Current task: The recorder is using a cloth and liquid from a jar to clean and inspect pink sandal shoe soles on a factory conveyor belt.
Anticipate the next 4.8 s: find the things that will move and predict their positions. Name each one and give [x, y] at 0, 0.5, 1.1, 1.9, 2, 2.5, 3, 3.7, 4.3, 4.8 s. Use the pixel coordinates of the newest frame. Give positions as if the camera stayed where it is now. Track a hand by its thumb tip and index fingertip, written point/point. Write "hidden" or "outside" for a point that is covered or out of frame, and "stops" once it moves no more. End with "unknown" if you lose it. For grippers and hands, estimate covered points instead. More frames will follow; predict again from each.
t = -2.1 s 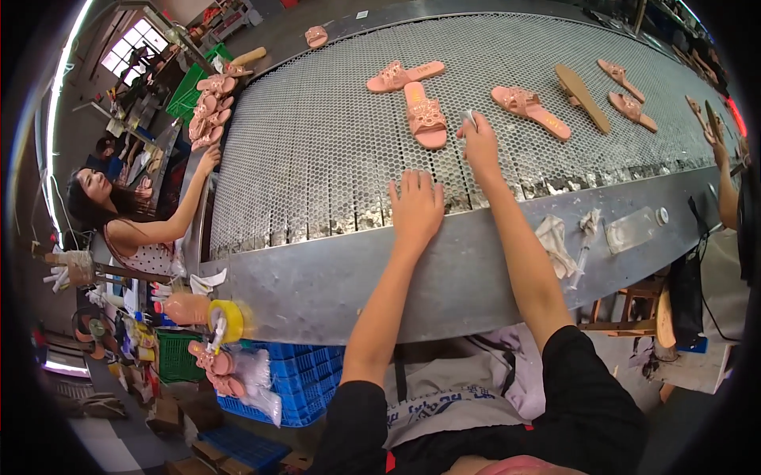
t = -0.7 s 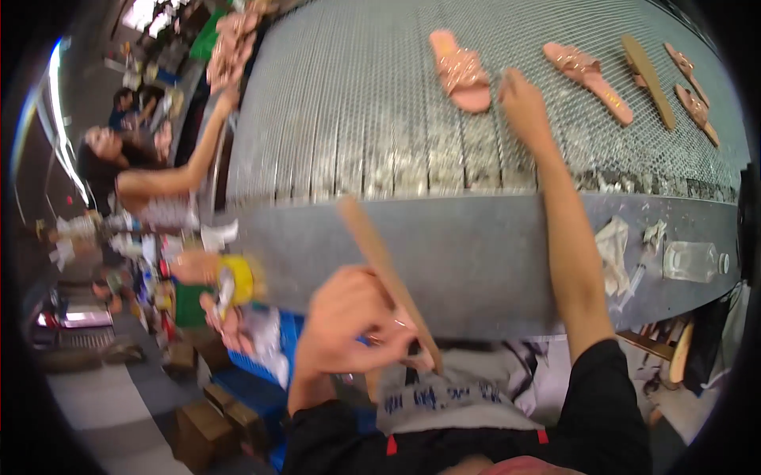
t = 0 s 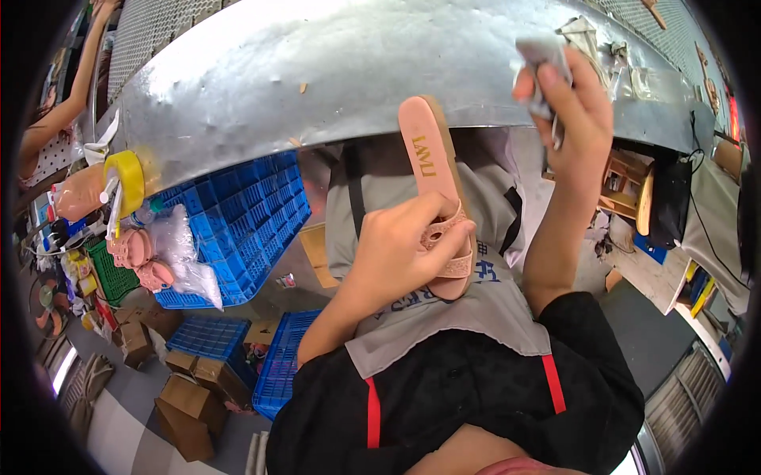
pink sandal with rhinestone strap: [438, 196] [441, 195] [451, 191] stops
white cleaning cloth: [543, 74] [489, 152] [483, 144] [478, 169] [468, 145] [468, 144] [480, 166] [481, 174] [515, 189] [481, 169]
left hand: [465, 228]/[448, 221] [476, 218]/[394, 137] [474, 211]/[418, 135] [473, 218]/[422, 134] [472, 221]/[422, 134] [463, 222]/[419, 134] [462, 226]/[420, 140] [465, 227]/[419, 140] [468, 224]/[416, 134] [472, 226]/[419, 135]
right hand: [544, 69]/[521, 45] [487, 159]/[474, 143] [487, 166]/[471, 148] [476, 193]/[463, 175] [473, 171]/[460, 151] [472, 172]/[453, 143] [487, 190]/[467, 167] [488, 200]/[466, 172] [540, 175]/[508, 144] [481, 199]/[463, 166]

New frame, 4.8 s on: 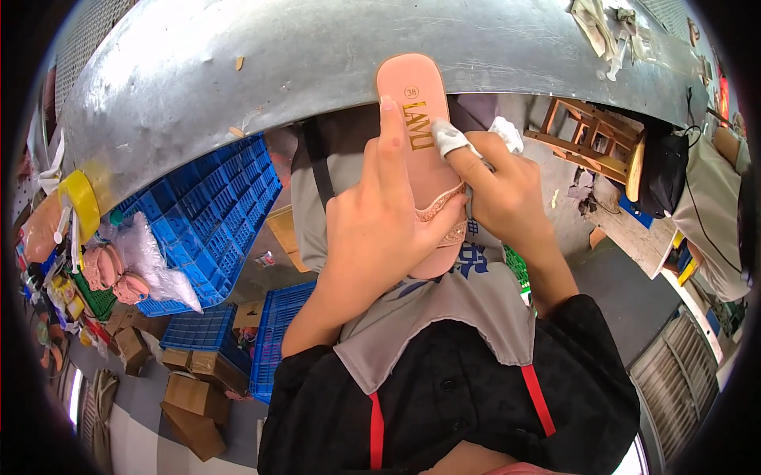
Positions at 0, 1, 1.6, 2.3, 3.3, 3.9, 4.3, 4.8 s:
white cleaning cloth: [464, 138] [444, 114] [451, 105] [455, 137] [449, 130] [451, 135] [453, 135] [439, 89]
left hand: [456, 204]/[387, 103] [440, 195]/[381, 98] [437, 197]/[385, 99] [433, 196]/[370, 102] [445, 203]/[364, 109] [446, 202]/[367, 107] [445, 200]/[366, 105] [441, 194]/[374, 100]
right hand: [464, 171]/[443, 135] [457, 166]/[441, 126] [456, 160]/[444, 123] [452, 181]/[447, 151] [451, 177]/[441, 135] [456, 190]/[445, 144] [455, 184]/[448, 144] [451, 156]/[438, 106]

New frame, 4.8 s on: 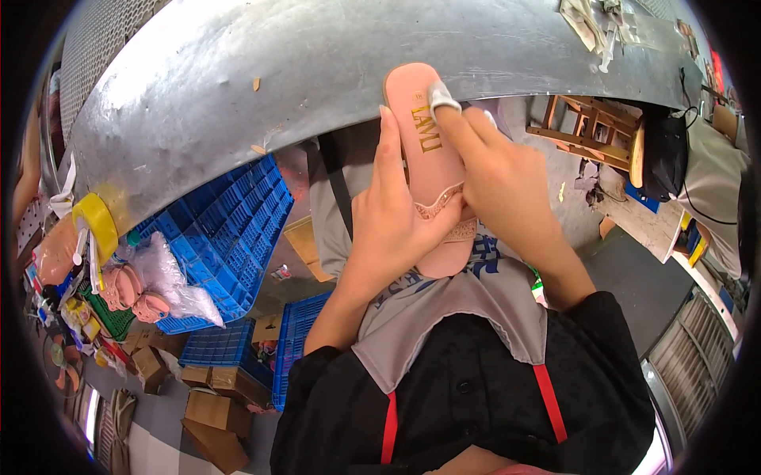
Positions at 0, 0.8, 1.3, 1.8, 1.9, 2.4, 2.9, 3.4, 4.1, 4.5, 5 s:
pink sandal with rhinestone strap: [432, 171] [437, 181] [426, 194] [425, 193] [426, 192] [425, 191] [424, 190] [416, 187] [406, 210] [400, 225] [396, 222]
white cleaning cloth: [444, 99] [487, 146] [471, 157] [449, 181] [453, 198] [425, 100] [446, 180] [453, 175] [456, 169] [460, 175] [459, 251]
left hand: [453, 196]/[384, 113] [455, 208]/[385, 108] [432, 233]/[394, 120] [428, 228]/[384, 121] [429, 235]/[394, 119] [422, 234]/[397, 120] [415, 226]/[394, 118] [366, 167]/[397, 144] [336, 167]/[420, 165] [331, 185]/[397, 177] [338, 196]/[385, 166]
right hand: [459, 160]/[444, 114] [500, 169]/[482, 144] [474, 174]/[465, 133] [464, 199]/[442, 179] [465, 213]/[446, 200] [444, 130]/[420, 106] [460, 197]/[436, 181] [461, 199]/[443, 183] [467, 197]/[451, 178] [469, 212]/[459, 192] [468, 283]/[460, 281]

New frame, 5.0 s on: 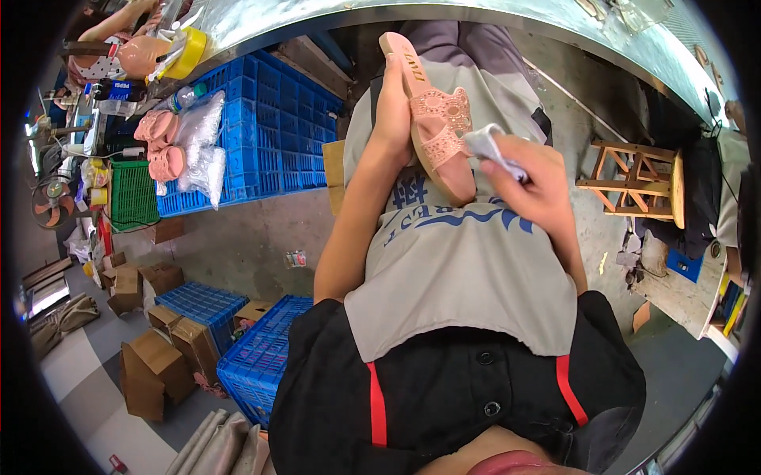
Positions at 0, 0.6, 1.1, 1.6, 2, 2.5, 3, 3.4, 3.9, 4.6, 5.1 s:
pink sandal with rhinestone strap: [430, 120] [451, 111] [463, 126] [467, 124] [459, 128] [457, 135] [455, 135] [449, 123] [444, 125] [444, 118] [457, 109]
white cleaning cloth: [487, 146] [486, 135] [521, 109] outside outside stops
left hand: [389, 56]/[432, 67] [435, 55]/[436, 74] [448, 67]/[449, 100] [450, 67]/[455, 94] [442, 73]/[447, 110] [442, 83]/[447, 116] [440, 81]/[447, 115] [438, 73]/[447, 108] [434, 74]/[444, 104] [441, 69]/[451, 96] [500, 77]/[502, 110]
right hand: [493, 162]/[483, 135] [496, 149]/[475, 135] [520, 114]/[505, 92] outside outside outside [519, 1]/outside [573, 75]/[580, 69] [541, 57]/[584, 67] [520, 93]/[533, 61] [506, 75]/[517, 67]

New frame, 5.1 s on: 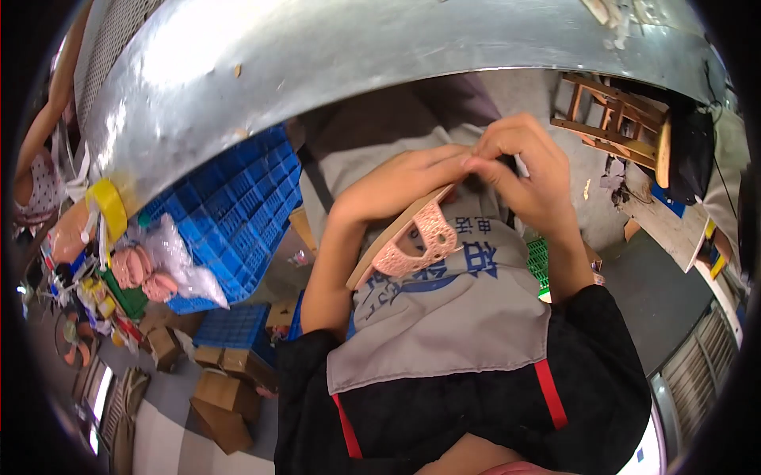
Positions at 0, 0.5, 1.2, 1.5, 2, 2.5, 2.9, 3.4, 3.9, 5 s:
pink sandal with rhinestone strap: [419, 222] [414, 223] [420, 216] [420, 215] [418, 216] [416, 192] [414, 193] [416, 191] [472, 236] [510, 179]
left hand: [465, 152]/[468, 174] [457, 170]/[472, 173] [451, 167]/[466, 175] [456, 165]/[467, 177] [456, 165]/[464, 182] [330, 161]/[405, 172] [368, 208]/[370, 169] [361, 196]/[364, 169] [408, 266]/[428, 246] [444, 152]/[446, 120]
right hand: [473, 163]/[488, 155] [494, 151]/[500, 154] [547, 114]/[554, 109] [557, 104]/[561, 118] [537, 105]/[540, 117] [475, 165]/[471, 144] [473, 167]/[473, 145] [478, 176]/[477, 152] [489, 261]/[489, 194] [505, 220]/[476, 148]

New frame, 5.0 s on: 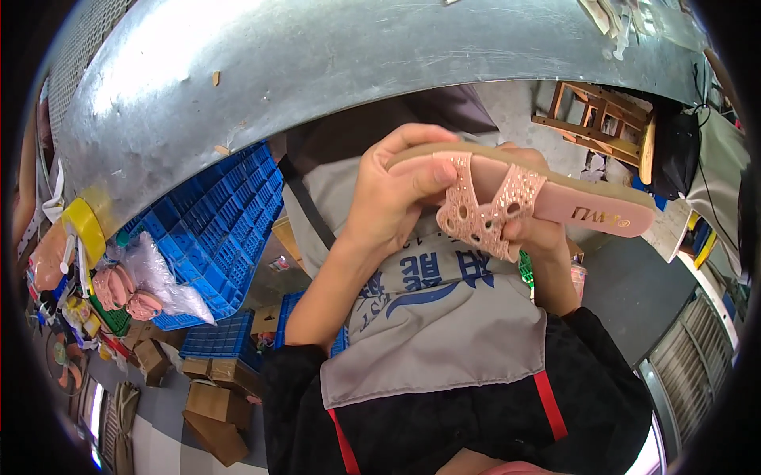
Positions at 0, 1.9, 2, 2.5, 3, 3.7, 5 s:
pink sandal with rhinestone strap: [514, 197] [558, 167] [553, 164] [549, 153] [548, 152] [543, 164] [550, 148]
left hand: [448, 170]/[446, 132] [489, 87]/[557, 129] [486, 88]/[552, 127] [493, 120]/[515, 117] [488, 131]/[499, 114] [465, 134]/[486, 119] [475, 121]/[500, 125]
right hand: [510, 240]/[477, 162] [550, 168]/[586, 124] [551, 159]/[587, 115] [570, 162]/[592, 100] [577, 156]/[573, 101] [561, 175]/[569, 119] [539, 140]/[532, 127]

